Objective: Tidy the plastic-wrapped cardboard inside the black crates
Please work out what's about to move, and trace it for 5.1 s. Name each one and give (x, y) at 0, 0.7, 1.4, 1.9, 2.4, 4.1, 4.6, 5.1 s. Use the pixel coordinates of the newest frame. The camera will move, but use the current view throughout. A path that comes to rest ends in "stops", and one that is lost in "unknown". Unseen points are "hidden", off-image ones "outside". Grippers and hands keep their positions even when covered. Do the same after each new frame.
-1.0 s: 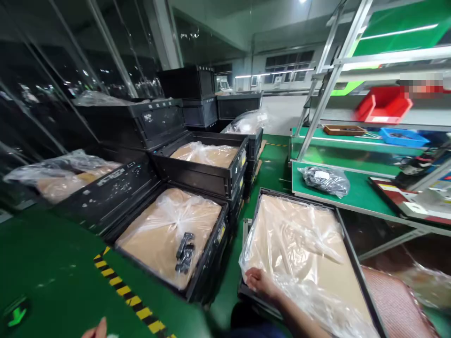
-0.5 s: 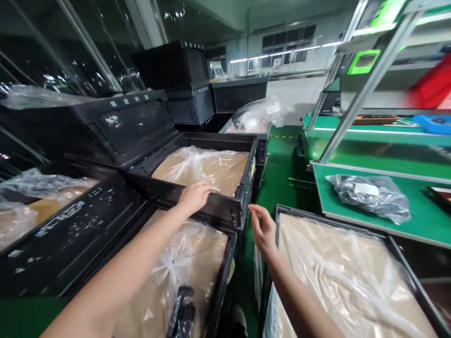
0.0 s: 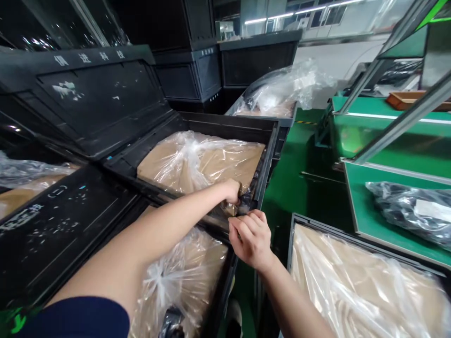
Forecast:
cardboard bundle in knotted clear plastic: (201, 164) (200, 165) (200, 166) (202, 166) (201, 164) (199, 163) (196, 163) (191, 162)

